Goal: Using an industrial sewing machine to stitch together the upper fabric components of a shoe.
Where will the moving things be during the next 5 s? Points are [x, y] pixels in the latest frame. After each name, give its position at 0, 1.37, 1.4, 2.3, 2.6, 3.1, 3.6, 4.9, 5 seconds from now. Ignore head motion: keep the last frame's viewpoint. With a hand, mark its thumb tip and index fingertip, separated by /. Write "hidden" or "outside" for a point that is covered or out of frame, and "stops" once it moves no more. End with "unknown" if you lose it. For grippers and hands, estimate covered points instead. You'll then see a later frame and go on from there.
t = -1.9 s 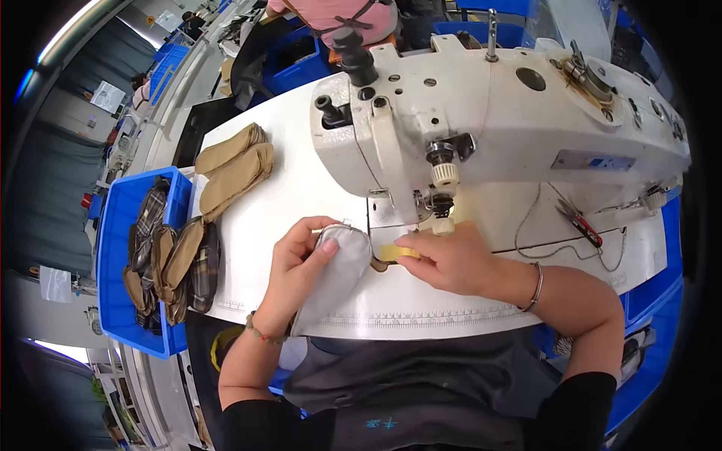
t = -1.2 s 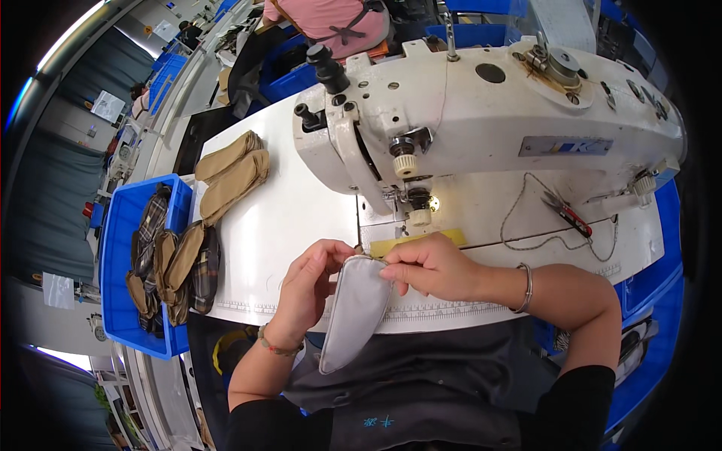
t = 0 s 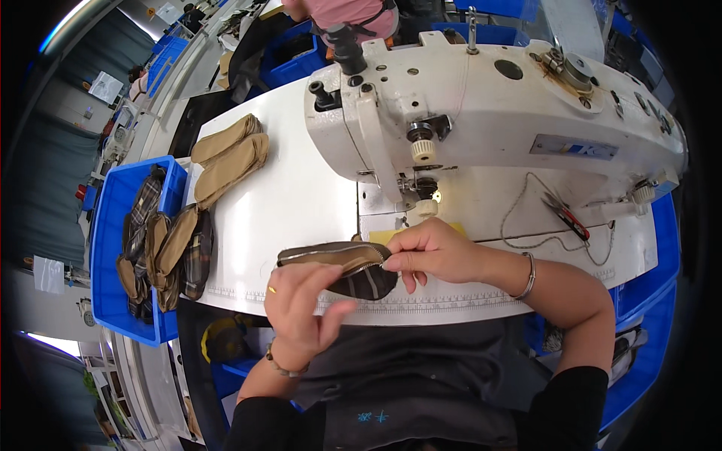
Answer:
plaid zippered fabric piece with light gray lining: [344, 268] [340, 281] [339, 281] [330, 269] [336, 260] [334, 254] [323, 259] [330, 262] [330, 263]
left hand: [362, 297]/[337, 270] [379, 302]/[388, 286] [375, 301]/[383, 286] [346, 295]/[359, 291] [372, 306]/[376, 297] [369, 301]/[376, 294] [377, 296]/[373, 289] [374, 293]/[374, 281] [370, 291]/[370, 281]
right hand: [386, 265]/[394, 278] [403, 229]/[392, 241] [403, 233]/[390, 242] [402, 272]/[389, 264] [400, 281]/[396, 275] [400, 273]/[400, 272] [397, 276]/[391, 270] [406, 271]/[405, 266] [435, 256]/[432, 247]

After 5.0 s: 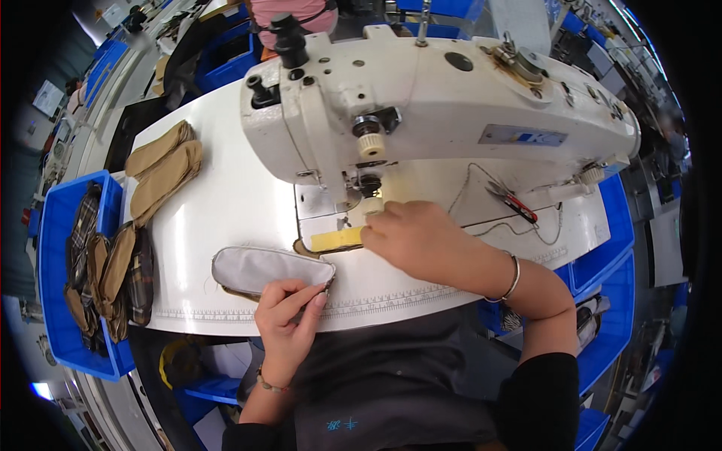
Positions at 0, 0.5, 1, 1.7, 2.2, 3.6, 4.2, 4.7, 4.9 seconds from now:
plaid zippered fabric piece with light gray lining: [274, 272] [275, 276] [276, 277] [273, 277] [273, 277] [301, 326] [302, 326] [302, 329] [302, 324]
red and black thread snips: [513, 203] [511, 196] [515, 246] [307, 300] [308, 297] [333, 348] [331, 351] [328, 357] [326, 359]
left hand: [319, 297]/[318, 286] [300, 285]/[307, 279] [303, 286]/[310, 283] [306, 286]/[315, 283] [307, 287]/[314, 287] [307, 321]/[304, 304] [320, 319]/[302, 307] [316, 324]/[305, 311] [312, 320]/[305, 303]
right hand: [382, 253]/[378, 245] [516, 207]/[517, 203] [522, 240]/[522, 238] [338, 296]/[321, 277] [336, 290]/[318, 274] [323, 327]/[330, 316] [328, 323]/[328, 316] [330, 328]/[326, 324] [326, 329]/[328, 325]

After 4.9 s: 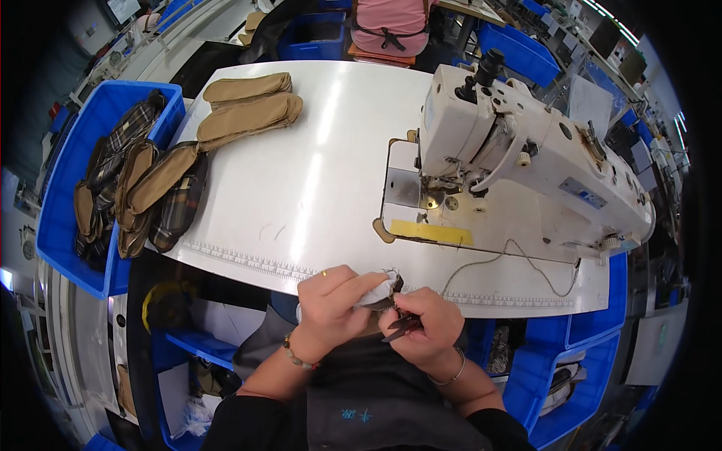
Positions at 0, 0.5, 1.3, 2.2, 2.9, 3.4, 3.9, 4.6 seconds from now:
plaid zippered fabric piece with light gray lining: [367, 293] [365, 288] [383, 325] stops
red and black thread snips: [403, 325] [414, 299] [404, 270] [401, 260] [391, 268] [394, 265] [404, 267] [406, 258]
left hand: [371, 294]/[381, 273] [380, 295]/[398, 267] [376, 269]/[380, 259] [376, 272]/[383, 266] [373, 269]/[380, 266] [377, 269]/[384, 264] stops
right hand: [387, 305]/[398, 298] [389, 300]/[393, 278] [403, 280]/[409, 258] [405, 271]/[408, 253] [397, 283]/[398, 260] [393, 278]/[400, 255] [407, 278]/[411, 254] [404, 272]/[407, 252]

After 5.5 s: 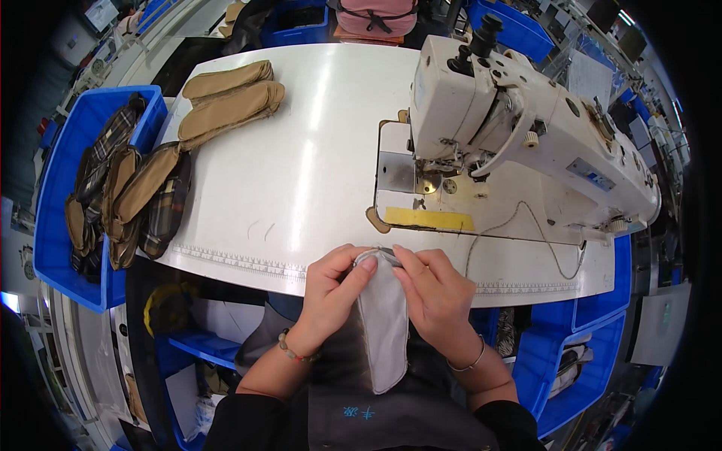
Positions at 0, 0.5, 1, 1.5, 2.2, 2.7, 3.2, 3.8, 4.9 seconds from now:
red and black thread snips: [395, 258] [413, 246] [410, 263] [424, 263] [400, 265] [405, 261] [398, 263] [398, 290] [495, 231]
right hand: [401, 270]/[401, 250] [415, 256]/[417, 234] [394, 270]/[399, 266] [410, 262]/[413, 253] [405, 280]/[409, 252] [407, 275]/[412, 249] [404, 276]/[406, 253] [394, 280]/[391, 265] [406, 258]/[419, 262]

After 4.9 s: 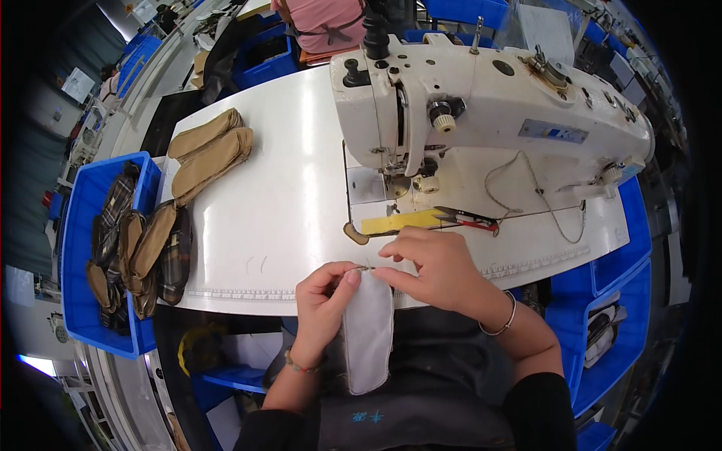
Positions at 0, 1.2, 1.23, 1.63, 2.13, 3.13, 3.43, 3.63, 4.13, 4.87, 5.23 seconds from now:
plaid zippered fabric piece with light gray lining: [368, 328] [315, 242] [315, 240] [325, 230] [330, 225] [339, 203] [338, 205] [336, 207] [333, 206] [323, 218] [326, 213]
left hand: [355, 273]/[357, 269] [369, 230]/[369, 225] [368, 228]/[366, 224] [363, 208]/[351, 201] [369, 205]/[368, 184] [368, 183]/[379, 153] [370, 181]/[383, 151] [368, 184]/[379, 158] [367, 195]/[376, 166] [351, 200]/[365, 174] [362, 225]/[368, 202]
right hand: [384, 265]/[400, 266] [391, 254]/[381, 241] [392, 252]/[383, 240] [396, 241]/[396, 232] [398, 240]/[396, 229] [395, 218]/[389, 211] [399, 227]/[386, 212] [397, 227]/[384, 212] [396, 228]/[389, 214] [395, 227]/[396, 221] [385, 234]/[389, 222]

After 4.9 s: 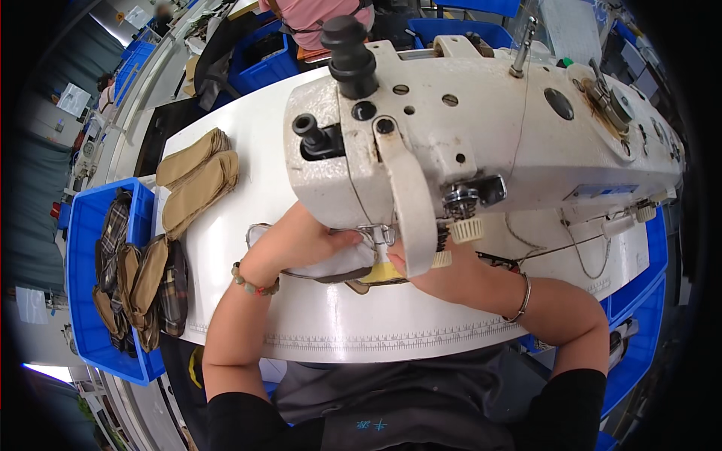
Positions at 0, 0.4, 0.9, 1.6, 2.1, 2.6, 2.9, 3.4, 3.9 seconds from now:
plaid zippered fabric piece with light gray lining: [322, 254] [320, 259] [329, 231] [324, 261] [326, 264] [324, 283] [320, 252] [325, 240] [326, 241]
left hand: [351, 236]/[366, 207] [361, 274]/[368, 248] [357, 277]/[373, 250] [365, 259]/[357, 230] [380, 245]/[368, 238] [365, 258]/[346, 258] [369, 226]/[366, 214] [372, 216]/[383, 200] [379, 210]/[376, 205]
right hand: [402, 258]/[404, 251] [388, 278]/[394, 264] [403, 272]/[392, 260] [414, 283]/[395, 261] [405, 286]/[399, 273] [405, 289]/[394, 272] [409, 262]/[392, 246] [397, 245]/[400, 240] [401, 251]/[401, 240]

